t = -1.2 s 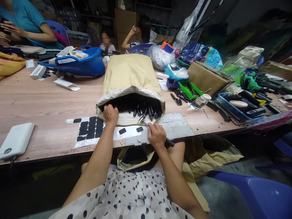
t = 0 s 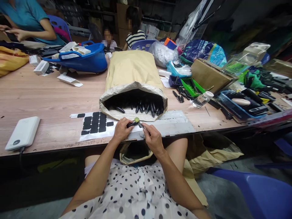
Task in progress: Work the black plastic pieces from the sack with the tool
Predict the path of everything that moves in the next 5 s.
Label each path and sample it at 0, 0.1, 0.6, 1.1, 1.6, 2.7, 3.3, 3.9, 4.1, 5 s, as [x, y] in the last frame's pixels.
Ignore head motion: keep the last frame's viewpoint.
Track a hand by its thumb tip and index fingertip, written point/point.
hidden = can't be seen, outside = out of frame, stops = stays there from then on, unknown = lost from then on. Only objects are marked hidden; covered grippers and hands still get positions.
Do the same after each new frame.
small hammer with yellow tip and black handle: [151, 133] [149, 134] [153, 132] [156, 127] [156, 128] [156, 127] [156, 128] [155, 127] [156, 127] [152, 135]
black plastic piece: [120, 110] [120, 110] [120, 110] [120, 110] [120, 110] [120, 110] [120, 110] [133, 125] stops
left hand: [131, 126]/[133, 124] [131, 126]/[133, 124] [131, 126]/[133, 124] [131, 126]/[132, 124] [131, 124]/[132, 124] [134, 151]/[137, 149] [118, 112]/[121, 108] [133, 126]/[134, 124] stops
right hand: [144, 129]/[139, 124] [143, 130]/[138, 124] [147, 128]/[142, 122] [152, 123]/[148, 119] [151, 122]/[148, 118] [151, 122]/[148, 118] [150, 122]/[148, 119] [150, 122]/[148, 118] [151, 122]/[148, 118] [146, 129]/[141, 124]

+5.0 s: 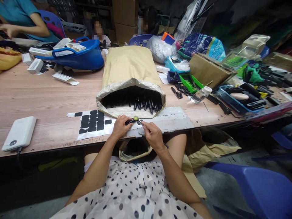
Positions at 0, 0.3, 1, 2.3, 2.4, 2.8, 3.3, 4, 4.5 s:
small hammer with yellow tip and black handle: [151, 131] [154, 127] [154, 125] [154, 125] [154, 125] [154, 125] [154, 125] [155, 124] [151, 132]
black plastic piece: hidden hidden hidden hidden hidden hidden [111, 106] [133, 122] [132, 123]
right hand: [145, 125]/[140, 121] [149, 121]/[144, 117] [151, 120]/[146, 117] [149, 120]/[146, 116] [149, 120]/[146, 116] [149, 120]/[146, 117] [149, 120]/[146, 117] [150, 119]/[147, 115] [144, 128]/[139, 123]

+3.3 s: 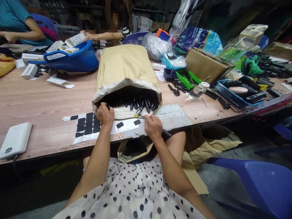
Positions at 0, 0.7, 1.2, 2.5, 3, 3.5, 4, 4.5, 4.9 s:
small hammer with yellow tip and black handle: [152, 124] [152, 123] [148, 132] [152, 124] stops
black plastic piece: [108, 107] [131, 122] [129, 123] [131, 121] [136, 129] hidden hidden hidden hidden
left hand: [110, 107]/[108, 104] [130, 125]/[131, 122] [130, 125]/[131, 123] [128, 122]/[130, 122] [133, 129]/[135, 133] [129, 150]/[132, 146] [124, 112]/[122, 113] [112, 107]/[111, 103] [120, 114]/[123, 107]
right hand: [146, 119]/[143, 116] [148, 118]/[144, 115] [142, 127]/[136, 123] [147, 120]/[145, 116] stops

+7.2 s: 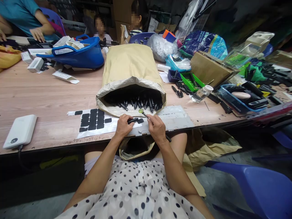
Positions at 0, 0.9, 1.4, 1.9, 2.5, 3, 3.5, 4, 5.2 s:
small hammer with yellow tip and black handle: [155, 125] [155, 123] [155, 123] [155, 123] [155, 124] [154, 123] [154, 126] [150, 131] [156, 124]
black plastic piece: [132, 120] [144, 148] hidden hidden hidden hidden hidden hidden hidden
black plastic piece: [124, 107] [124, 107] [124, 107] [124, 107] [122, 107] [134, 123] [133, 122] stops
left hand: [132, 123]/[133, 121] [144, 145]/[146, 146] [134, 150]/[135, 148] [143, 135]/[140, 137] [122, 109]/[120, 109] [134, 124]/[135, 123] [132, 123]/[133, 121] [133, 123]/[133, 121] [133, 121]/[134, 122]
right hand: [149, 119]/[145, 115] [149, 119]/[147, 115] [149, 119]/[147, 115] [149, 119]/[147, 115] [149, 119]/[147, 115] [149, 119]/[147, 115] [149, 119]/[145, 116] [144, 126]/[138, 121] [150, 119]/[147, 115]

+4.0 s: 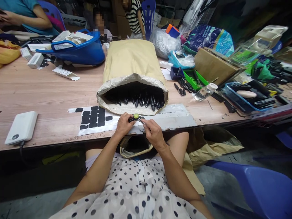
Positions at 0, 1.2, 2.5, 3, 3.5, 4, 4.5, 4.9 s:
small hammer with yellow tip and black handle: [151, 129] [157, 122] stops
black plastic piece: hidden hidden hidden hidden hidden hidden [112, 103] [137, 121]
right hand: [145, 124]/[139, 119] [151, 117]/[148, 113] [151, 117]/[148, 113] [150, 117]/[148, 113] [150, 117]/[148, 113] [150, 117]/[148, 113] [151, 117]/[148, 114] [153, 116]/[150, 112]

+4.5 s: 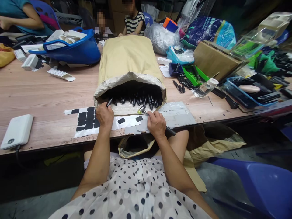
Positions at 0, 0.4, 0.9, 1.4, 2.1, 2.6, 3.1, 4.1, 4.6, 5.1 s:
small hammer with yellow tip and black handle: [155, 121] [156, 121] [152, 129] [153, 128] [159, 120] [159, 121] [159, 120] [159, 120] [160, 120] [152, 127]
black plastic piece: [109, 103] [135, 120] [133, 120] [133, 120] [136, 122] [143, 144] hidden hidden hidden hidden
black plastic piece: hidden [115, 102] [115, 102] [115, 102] [115, 102] [115, 102] [115, 102] [123, 109] [132, 121] [132, 121]
left hand: [109, 106]/[107, 102] [131, 122]/[133, 119] [133, 122]/[133, 119] [133, 122]/[134, 120] [134, 124]/[134, 123] [140, 145]/[141, 145] unknown
right hand: [149, 116]/[146, 113] [151, 115]/[148, 111] [146, 124]/[141, 119] [146, 125]/[140, 119] [154, 115]/[150, 111] [153, 115]/[151, 111] [153, 115]/[151, 111] [153, 115]/[151, 112] [153, 115]/[152, 112] [146, 122]/[141, 117]

